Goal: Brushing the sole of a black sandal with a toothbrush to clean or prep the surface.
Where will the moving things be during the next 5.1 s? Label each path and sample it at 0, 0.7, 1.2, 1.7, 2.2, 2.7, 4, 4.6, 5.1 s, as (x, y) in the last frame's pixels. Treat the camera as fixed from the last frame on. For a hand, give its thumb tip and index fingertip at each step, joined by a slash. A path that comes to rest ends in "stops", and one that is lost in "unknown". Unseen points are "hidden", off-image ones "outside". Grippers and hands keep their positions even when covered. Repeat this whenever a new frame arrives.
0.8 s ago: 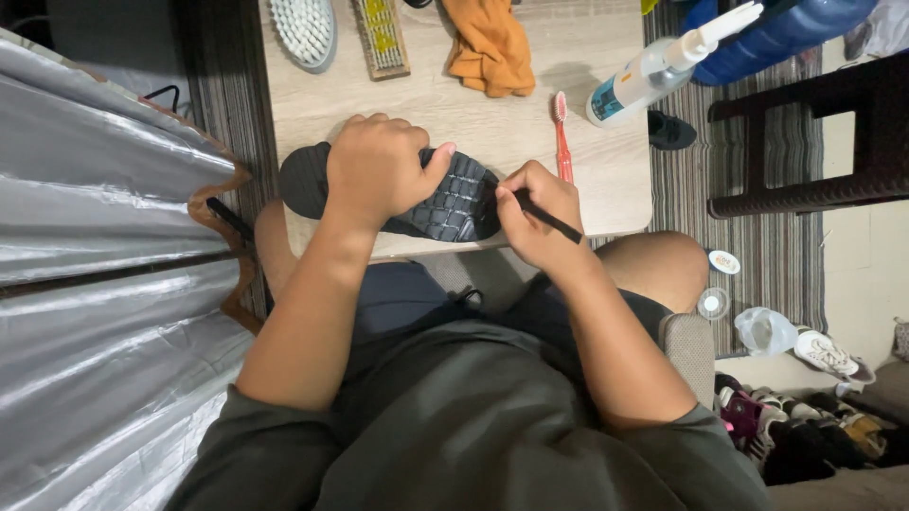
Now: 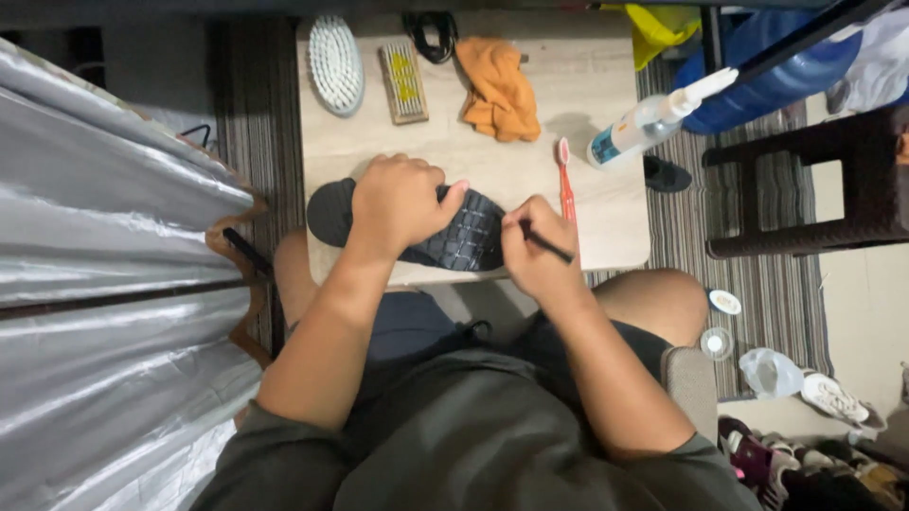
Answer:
thin black stick tool: (537, 238) (499, 287) (507, 279) (506, 267) (508, 266) (505, 282) (515, 287) (519, 290) (546, 270)
right hand: (512, 218)/(512, 223) (485, 256)/(487, 246) (496, 253)/(493, 246) (498, 240)/(492, 233) (501, 237)/(495, 231) (494, 256)/(491, 245) (503, 262)/(497, 257) (504, 263)/(498, 261) (528, 255)/(521, 264)

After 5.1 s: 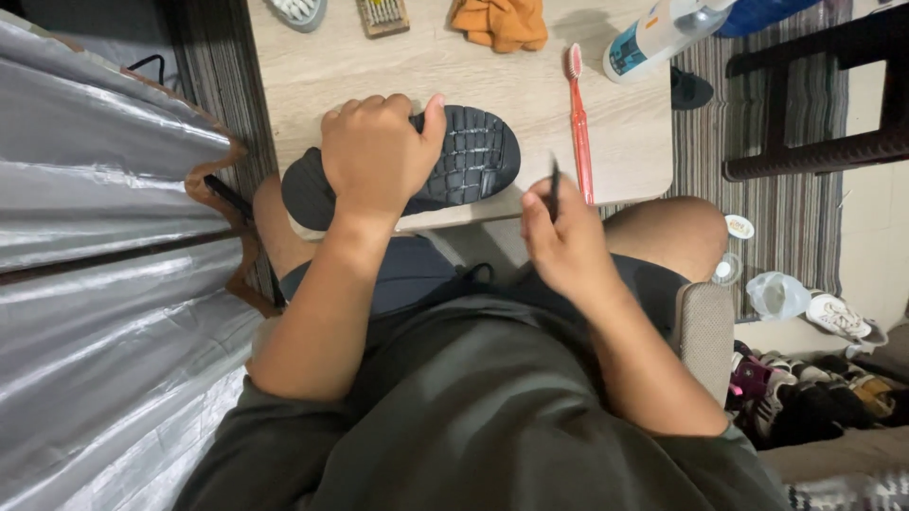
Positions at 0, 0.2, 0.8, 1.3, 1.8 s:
thin black stick tool: (554, 210) (552, 198) (565, 145) (539, 115) (511, 115)
left hand: (440, 105)/(408, 124) (437, 105)/(406, 124) (434, 98)/(398, 144) (433, 97)/(399, 142) (441, 108)/(407, 121)
right hand: (533, 193)/(525, 204) (555, 197)/(551, 167) (542, 143)/(520, 144) (513, 118)/(504, 123) (491, 117)/(492, 121)

